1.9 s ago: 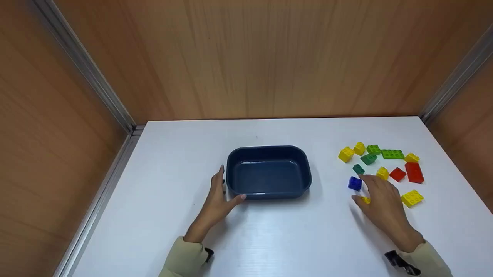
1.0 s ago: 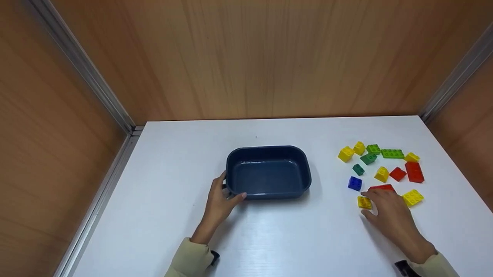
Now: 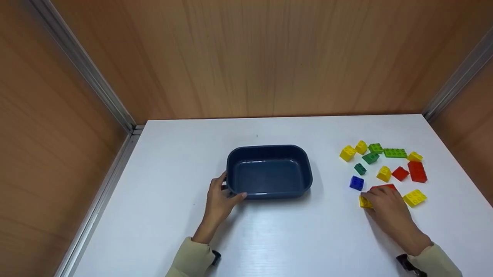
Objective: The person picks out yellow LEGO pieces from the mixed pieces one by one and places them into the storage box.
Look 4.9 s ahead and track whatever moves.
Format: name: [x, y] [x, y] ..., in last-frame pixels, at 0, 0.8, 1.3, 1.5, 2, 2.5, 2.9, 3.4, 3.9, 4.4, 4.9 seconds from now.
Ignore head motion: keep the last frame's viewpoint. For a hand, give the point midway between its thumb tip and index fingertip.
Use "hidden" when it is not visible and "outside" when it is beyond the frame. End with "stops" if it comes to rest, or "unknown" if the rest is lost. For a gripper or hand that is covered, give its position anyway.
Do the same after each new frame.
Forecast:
flat square yellow LEGO brick: [365, 202] [355, 197] [340, 190] [335, 187] [326, 181] [319, 177] [312, 174] [303, 172] [292, 173] [284, 168] [278, 164]
right hand: [360, 206] [351, 200] [338, 193] [332, 190] [324, 183] [316, 177] [309, 173] [299, 172] [289, 173] [282, 167] [276, 164]

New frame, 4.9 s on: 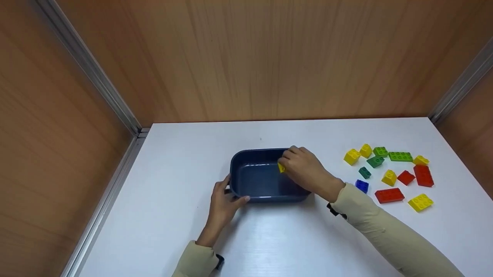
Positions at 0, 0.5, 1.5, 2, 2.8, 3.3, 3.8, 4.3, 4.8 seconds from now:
flat square yellow LEGO brick: [281, 167] [274, 164] [260, 162] [253, 164] [249, 168] stops
right hand: [279, 167] [273, 165] [256, 162] [249, 164] [244, 166] [244, 170] [244, 171] [245, 169] [247, 166]

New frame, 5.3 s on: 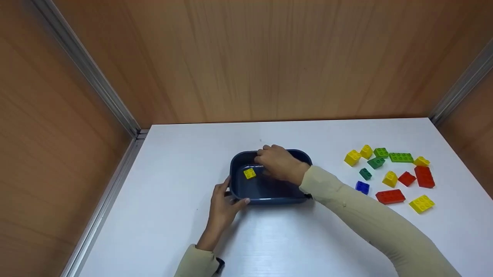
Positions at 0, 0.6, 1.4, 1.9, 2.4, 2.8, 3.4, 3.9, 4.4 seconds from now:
right hand: [257, 168] [271, 171] [293, 165] [315, 161] [332, 159] [341, 158] [348, 159] stops

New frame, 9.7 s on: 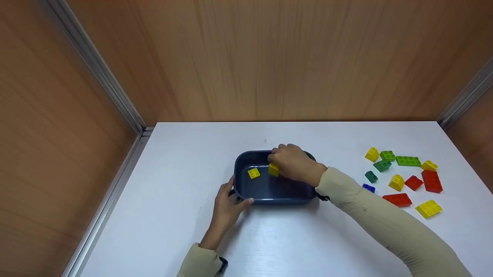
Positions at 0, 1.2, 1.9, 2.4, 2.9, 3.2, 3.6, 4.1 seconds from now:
right hand: [270, 166] [261, 167] [262, 165] [285, 156] [310, 155] [323, 155] [338, 157] [355, 158]

